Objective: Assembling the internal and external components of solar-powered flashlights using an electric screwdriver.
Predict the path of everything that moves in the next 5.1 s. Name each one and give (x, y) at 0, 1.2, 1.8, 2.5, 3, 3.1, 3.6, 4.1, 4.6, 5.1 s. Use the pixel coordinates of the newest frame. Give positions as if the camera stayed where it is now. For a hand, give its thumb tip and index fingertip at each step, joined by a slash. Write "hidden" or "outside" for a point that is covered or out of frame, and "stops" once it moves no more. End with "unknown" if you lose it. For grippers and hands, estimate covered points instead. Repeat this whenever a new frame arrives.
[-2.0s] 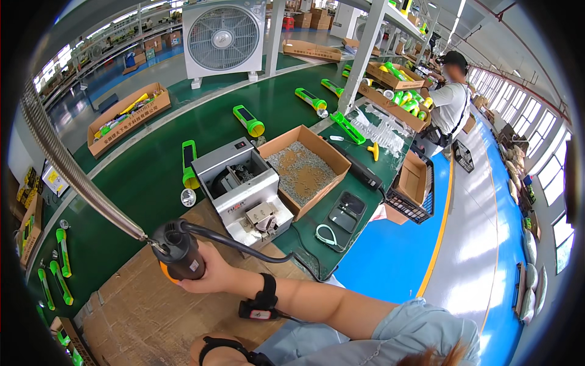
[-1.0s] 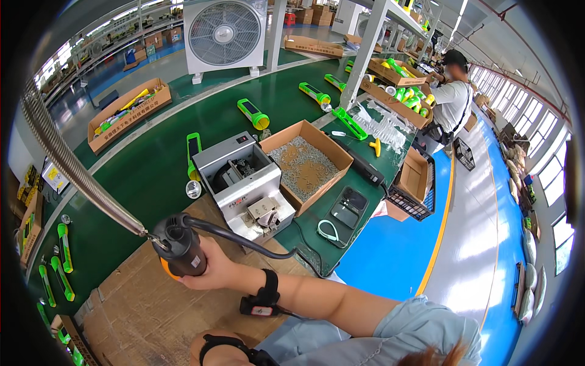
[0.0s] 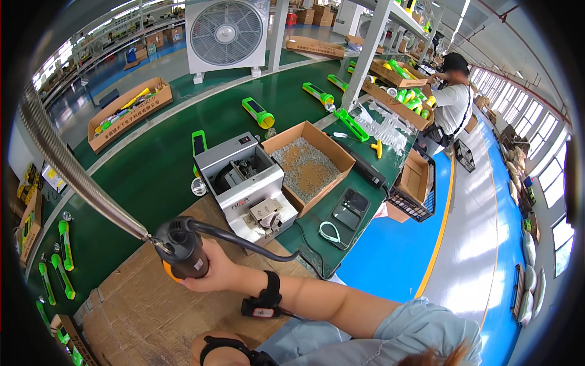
black and orange electric screwdriver: (183, 250) (182, 249) (184, 248) (184, 248) (185, 248) (184, 249) (187, 249) (217, 223) (219, 231) (215, 228)
green and yellow solar flashlight: (66, 244) (66, 244) (66, 244) (66, 244) (66, 244) (66, 244) (66, 244) (66, 244) (66, 244) (83, 251)
green and yellow solar flashlight: (63, 275) (63, 275) (63, 275) (63, 275) (63, 275) (63, 275) (63, 275) (63, 275) (66, 256) (76, 264)
left hand: outside outside outside outside outside outside outside (113, 265)/(128, 269) (86, 248)/(68, 251) (97, 264)/(83, 266)
right hand: (182, 283)/(172, 249) (183, 283)/(173, 250) (185, 282)/(173, 248) (185, 283)/(170, 248) (185, 283)/(170, 247) (184, 283)/(169, 247) (180, 279)/(175, 248) (194, 254)/(197, 233) (197, 257)/(200, 237) (195, 252)/(199, 233)

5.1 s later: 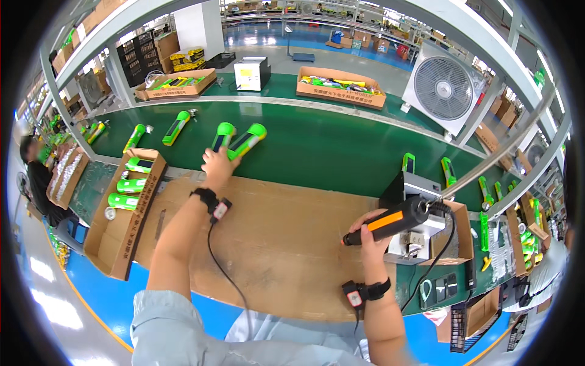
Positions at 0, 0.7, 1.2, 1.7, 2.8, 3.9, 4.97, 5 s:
black and orange electric screwdriver: (388, 222) (445, 246) (469, 262) (466, 226) (412, 282) (467, 230) (422, 256) (421, 255)
green and yellow solar flashlight: (245, 143) (268, 231) (328, 282) (325, 274) (322, 272) (323, 276) (318, 272) (318, 272)
green and yellow solar flashlight: (220, 143) (237, 222) stops
left hand: (239, 160)/(223, 149) (267, 259)/(268, 231) (340, 299)/(342, 279) (327, 286)/(333, 267) (330, 286)/(340, 265) stops
right hand: (360, 225)/(373, 216) (424, 243)/(452, 228) (460, 256)/(467, 241) (461, 208)/(465, 208) (392, 277)/(412, 262) (464, 210)/(467, 213) (411, 247)/(422, 235) (411, 246)/(422, 234)

